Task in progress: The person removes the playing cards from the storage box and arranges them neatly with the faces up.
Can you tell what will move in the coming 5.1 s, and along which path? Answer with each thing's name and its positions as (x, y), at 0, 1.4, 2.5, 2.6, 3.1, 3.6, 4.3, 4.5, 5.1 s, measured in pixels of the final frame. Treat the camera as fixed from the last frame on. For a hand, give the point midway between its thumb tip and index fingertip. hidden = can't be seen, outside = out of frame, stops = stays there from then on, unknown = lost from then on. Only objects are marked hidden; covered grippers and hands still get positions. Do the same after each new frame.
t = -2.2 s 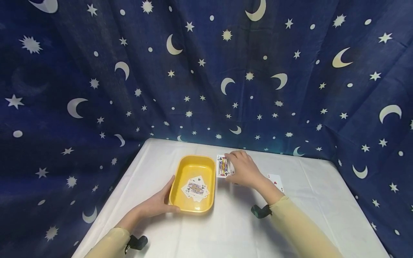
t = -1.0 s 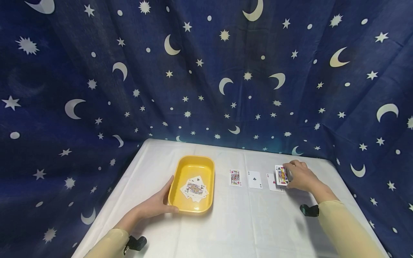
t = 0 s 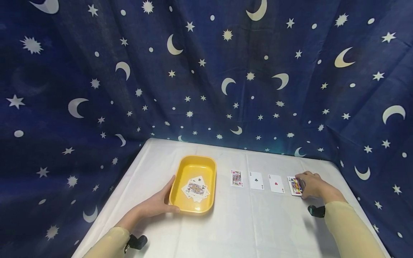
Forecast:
right hand: (302, 188) (302, 189) (253, 166) (245, 166) (215, 173) (202, 186) (197, 199) (197, 195) (196, 193)

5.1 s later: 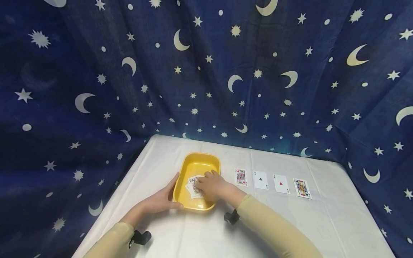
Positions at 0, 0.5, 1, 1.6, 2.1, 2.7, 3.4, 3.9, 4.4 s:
queen of clubs playing card: (196, 186) (195, 187) (195, 187) (195, 187) (196, 186) (203, 178) (254, 176) (291, 185) (321, 193)
right hand: (199, 191) (199, 187) (197, 188) (198, 189) (197, 187) (203, 179) (256, 177) (294, 187) (326, 196)

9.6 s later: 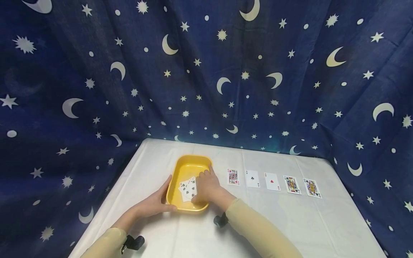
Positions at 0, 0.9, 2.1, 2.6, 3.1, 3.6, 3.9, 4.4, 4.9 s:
five of spades playing card: (190, 190) (191, 181) (236, 179) (236, 192) (235, 197) (234, 199) stops
right hand: (197, 193) (194, 185) (241, 181) (241, 194) (240, 199) stops

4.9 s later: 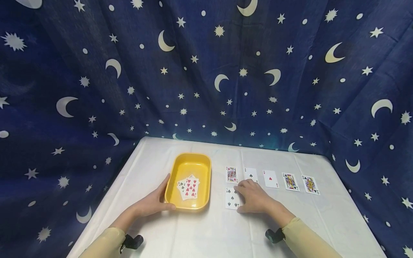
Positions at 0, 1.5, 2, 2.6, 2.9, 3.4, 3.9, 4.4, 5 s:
right hand: (237, 199) (207, 180) (196, 184) (195, 194) stops

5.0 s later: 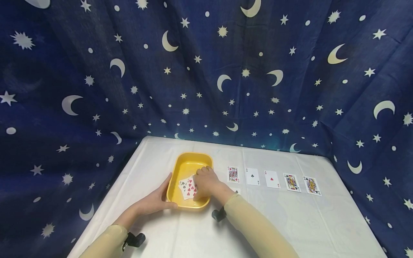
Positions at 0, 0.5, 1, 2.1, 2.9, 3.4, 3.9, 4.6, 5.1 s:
nine of hearts playing card: (192, 187) (191, 188) (197, 180) (253, 189) (256, 199) stops
right hand: (196, 194) (196, 192) (198, 181) (257, 189) (260, 201) stops

